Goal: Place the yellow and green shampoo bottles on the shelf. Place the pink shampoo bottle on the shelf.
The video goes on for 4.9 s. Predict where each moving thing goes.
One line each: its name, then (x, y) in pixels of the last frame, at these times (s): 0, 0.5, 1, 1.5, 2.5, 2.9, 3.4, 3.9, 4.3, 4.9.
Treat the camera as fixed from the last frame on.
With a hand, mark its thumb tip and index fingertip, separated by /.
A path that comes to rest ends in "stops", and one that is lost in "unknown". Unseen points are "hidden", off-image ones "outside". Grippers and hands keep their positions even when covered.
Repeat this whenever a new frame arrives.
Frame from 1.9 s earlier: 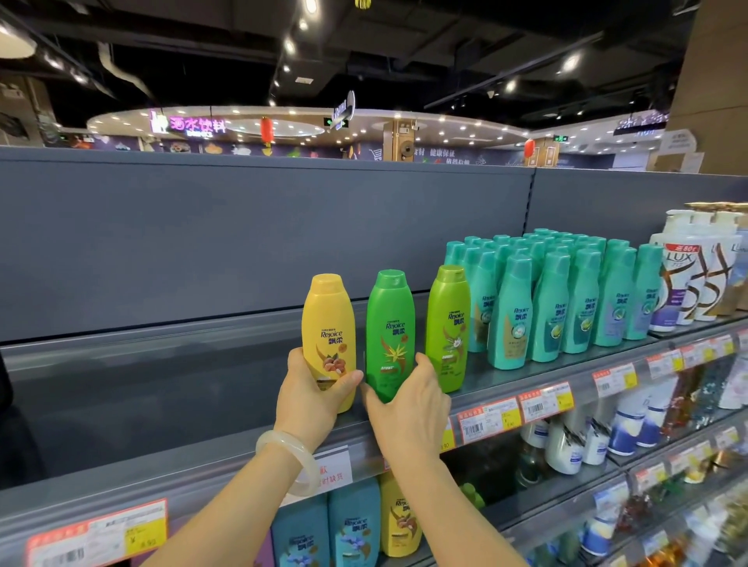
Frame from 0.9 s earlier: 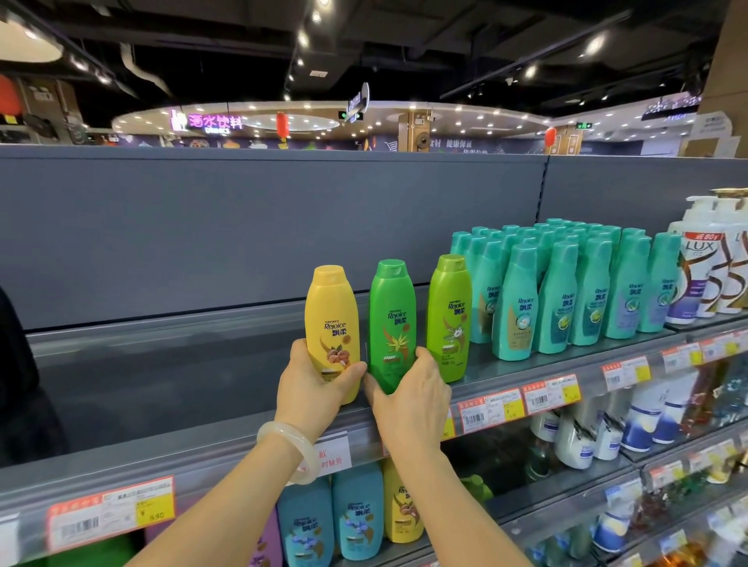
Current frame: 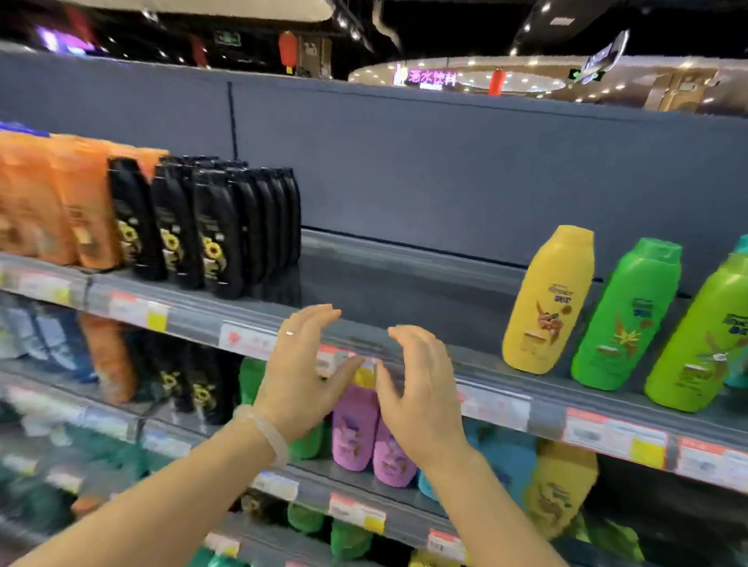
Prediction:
left hand: (357, 360)/(337, 315) outside outside outside outside outside outside outside outside outside
right hand: (383, 366)/(391, 330) outside outside outside outside outside outside outside outside outside

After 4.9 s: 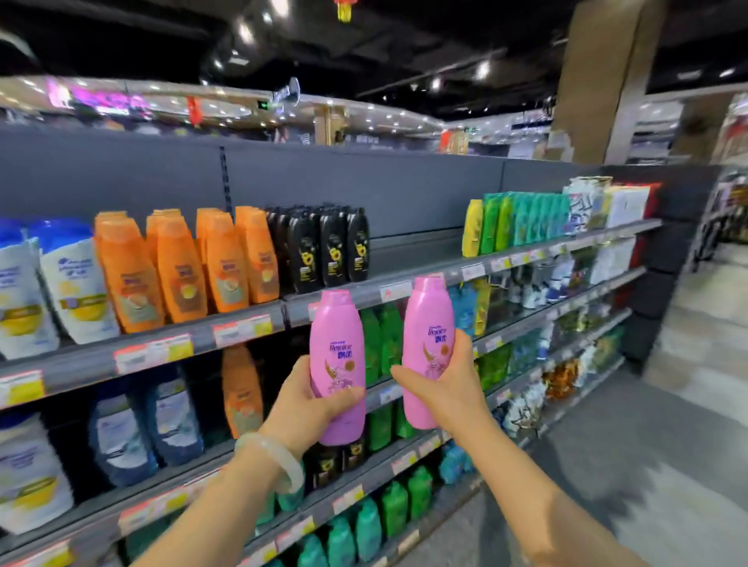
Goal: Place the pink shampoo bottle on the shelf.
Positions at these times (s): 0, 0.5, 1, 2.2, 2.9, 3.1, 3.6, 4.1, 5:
pink shampoo bottle: (337, 366) (423, 293) (403, 240) (387, 226) (377, 230) (378, 230) (380, 228) (378, 228) (387, 224)
pink shampoo bottle: (428, 348) (484, 294) (431, 219) (396, 228) (395, 226) (396, 227) (396, 226) (395, 226) (402, 220)
left hand: (358, 392)/(340, 366) (439, 310)/(425, 291) (416, 250)/(404, 239) (395, 237)/(384, 227) (386, 242)/(374, 234) (386, 241)/(375, 234) (387, 240)/(377, 233) (388, 248)/(370, 232) (391, 235)/(361, 222)
right hand: (391, 368)/(431, 333) (461, 303)/(487, 281) (416, 228)/(434, 212) (385, 236)/(398, 223) (387, 240)/(400, 228) (388, 241)/(401, 229) (388, 240)/(401, 228) (388, 243)/(400, 228) (393, 226)/(406, 204)

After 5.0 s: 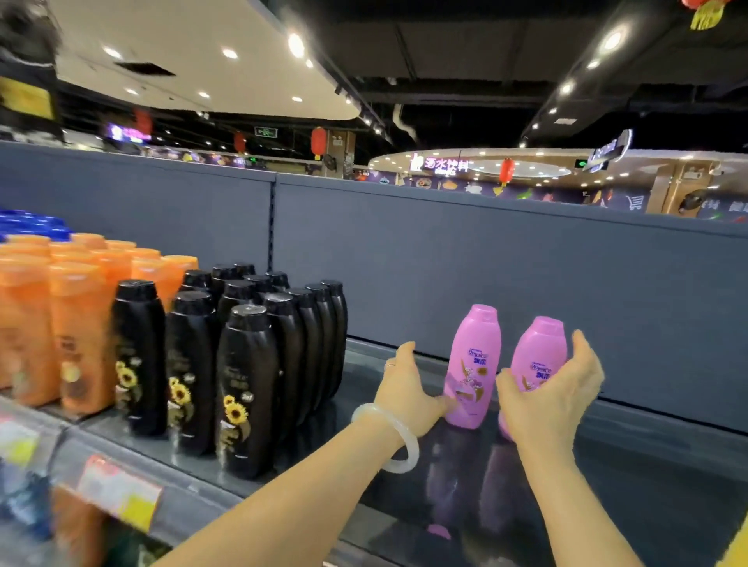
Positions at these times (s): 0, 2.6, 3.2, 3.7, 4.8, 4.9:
left hand: (459, 397)/(414, 337) outside outside outside outside outside
right hand: (503, 375)/(571, 337) outside outside outside outside outside

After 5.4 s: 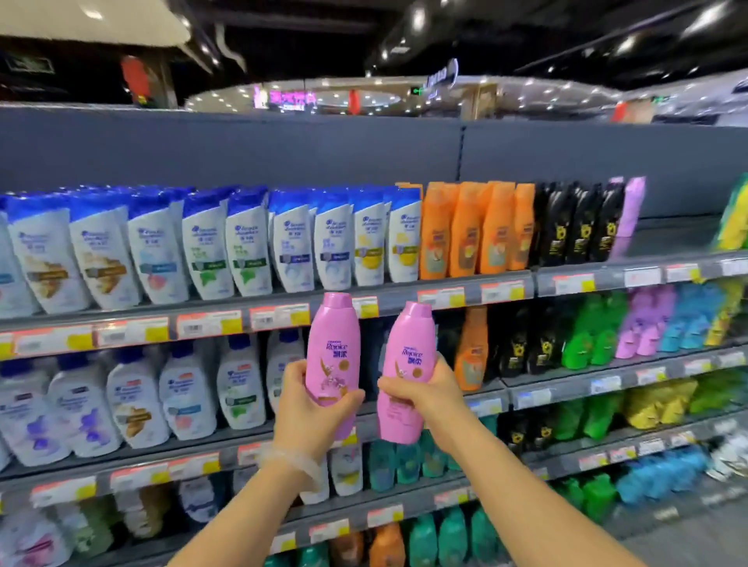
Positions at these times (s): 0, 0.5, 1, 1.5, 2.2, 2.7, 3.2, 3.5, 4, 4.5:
pink shampoo bottle: (333, 362) (661, 306) (741, 250) (684, 199) (631, 202) (610, 209) (603, 209) stops
pink shampoo bottle: (407, 373) (691, 318) outside (707, 214) (620, 217) (615, 219) stops
left hand: (362, 392)/(327, 370) (650, 346)/(622, 319) (738, 282)/(709, 267) (680, 220)/(662, 209) (618, 218)/(601, 212) (600, 225)/(586, 220) (596, 227)/(580, 220) (593, 227)/(581, 219) (591, 228)/(577, 221) (589, 236)/(576, 226)
right hand: (377, 387)/(399, 359) (659, 326)/(679, 308) outside (691, 217)/(703, 209) (611, 227)/(616, 215) (614, 241)/(612, 226) stops

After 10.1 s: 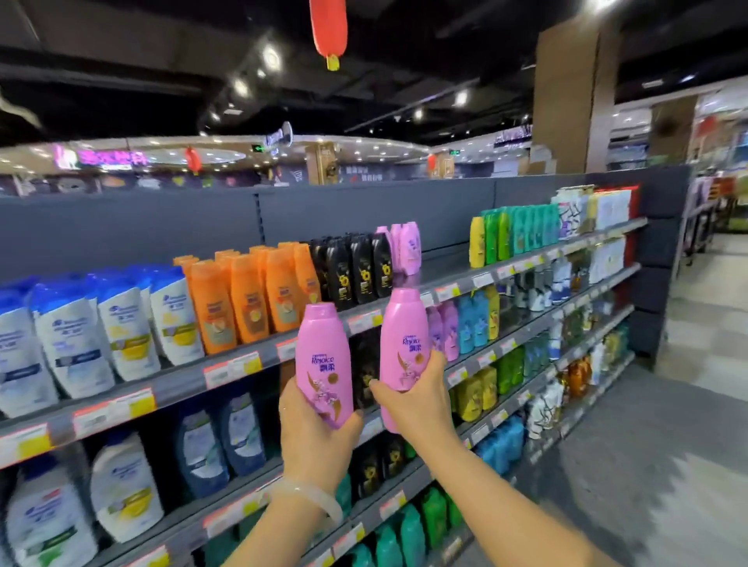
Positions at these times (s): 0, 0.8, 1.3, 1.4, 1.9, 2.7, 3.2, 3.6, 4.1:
pink shampoo bottle: (324, 372) (423, 258) (398, 252) (395, 252) (388, 258) (387, 258) (387, 258) (392, 255) (410, 247)
pink shampoo bottle: (404, 357) (470, 258) (438, 246) (433, 246) (426, 249) (423, 248) (422, 248) (423, 247) (440, 240)
left hand: (360, 411)/(327, 378) (444, 273)/(422, 260) (414, 264)/(396, 258) (408, 264)/(392, 257) (404, 273)/(382, 271) (400, 275)/(381, 269) (398, 275)/(380, 269) (403, 271)/(377, 270) (419, 279)/(403, 260)
right hand: (371, 381)/(411, 353) (452, 271)/(471, 259) (425, 259)/(439, 246) (421, 259)/(433, 247) (419, 271)/(427, 259) (414, 269)/(423, 256) (413, 269)/(422, 258) (413, 269)/(427, 255) (416, 275)/(417, 250)

